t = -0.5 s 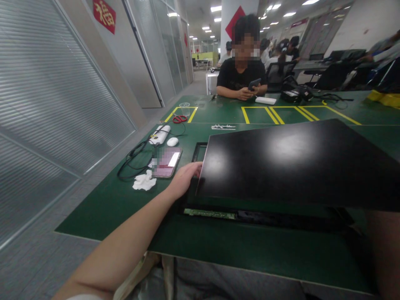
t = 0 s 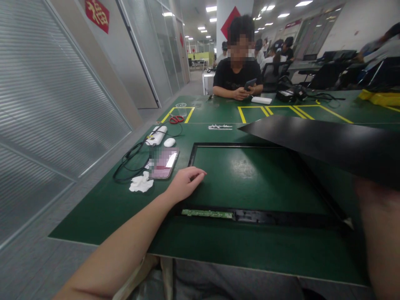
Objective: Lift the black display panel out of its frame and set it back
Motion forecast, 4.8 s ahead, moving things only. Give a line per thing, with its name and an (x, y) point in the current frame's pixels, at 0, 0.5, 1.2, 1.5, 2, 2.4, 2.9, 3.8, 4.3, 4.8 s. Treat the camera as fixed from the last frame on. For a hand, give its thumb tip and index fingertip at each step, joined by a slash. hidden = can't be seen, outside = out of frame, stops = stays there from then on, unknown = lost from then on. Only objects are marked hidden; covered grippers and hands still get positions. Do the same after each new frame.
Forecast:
black display panel: (321, 152) (353, 146) (347, 153) (344, 154) (344, 154) (343, 154) (344, 152) (302, 153) (269, 166) (243, 168)
left hand: (205, 175)/(209, 178) (206, 179)/(210, 181) (205, 179)/(208, 181) (205, 180)/(208, 182) (205, 180)/(208, 182) (205, 181)/(209, 182) (205, 181)/(209, 181) (191, 161)/(192, 156) (192, 165)/(199, 159) (179, 157)/(186, 146)

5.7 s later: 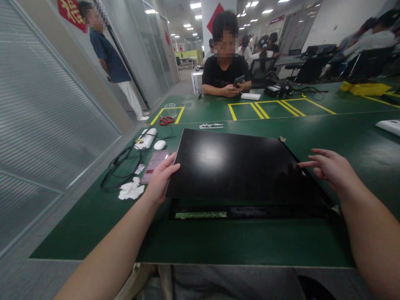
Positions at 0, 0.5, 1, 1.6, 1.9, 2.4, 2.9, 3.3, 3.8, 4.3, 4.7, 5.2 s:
left hand: (183, 165)/(184, 152) (186, 168)/(186, 157) (188, 169)/(187, 159) (188, 171)/(186, 162) stops

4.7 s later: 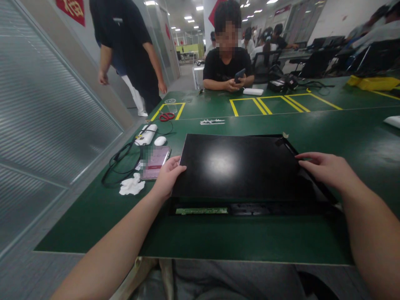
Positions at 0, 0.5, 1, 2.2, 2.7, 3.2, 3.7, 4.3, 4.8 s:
left hand: (189, 168)/(186, 158) (189, 168)/(186, 158) (189, 167)/(186, 158) (190, 173)/(188, 166) (191, 174)/(188, 167) (189, 169)/(185, 160) (187, 166)/(184, 156) (188, 170)/(183, 161) (188, 167)/(184, 160)

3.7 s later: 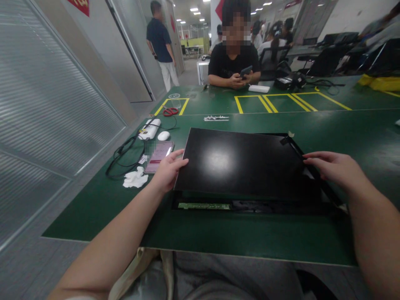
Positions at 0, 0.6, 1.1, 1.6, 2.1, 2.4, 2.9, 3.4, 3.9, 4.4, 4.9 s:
left hand: (190, 162)/(187, 151) (191, 166)/(186, 157) (191, 163)/(187, 156) (191, 169)/(189, 163) (191, 170)/(190, 164) (190, 170)/(190, 164) (191, 170)/(190, 164) (189, 170)/(191, 159) (187, 168)/(190, 160) (187, 168)/(189, 159) (187, 168)/(191, 161)

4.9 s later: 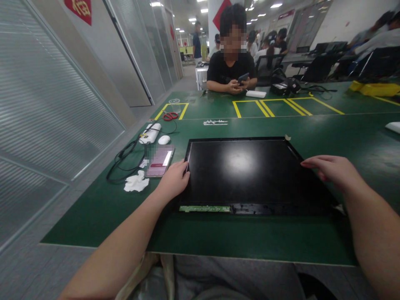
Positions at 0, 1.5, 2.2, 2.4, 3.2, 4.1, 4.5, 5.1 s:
left hand: (187, 171)/(191, 164) (185, 171)/(185, 164) (186, 169)/(191, 163) (186, 165)/(189, 157) (188, 163)/(188, 152) (193, 163)/(184, 155) (191, 160)/(186, 155) (195, 159)/(192, 155)

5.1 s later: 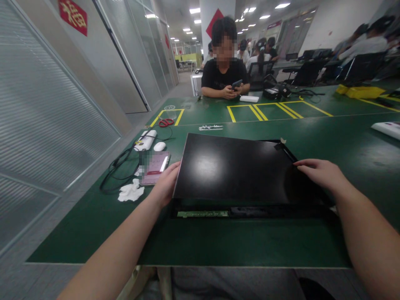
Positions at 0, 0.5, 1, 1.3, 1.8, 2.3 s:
left hand: (190, 165)/(188, 161) (187, 164)/(191, 155) (185, 172)/(192, 154) stops

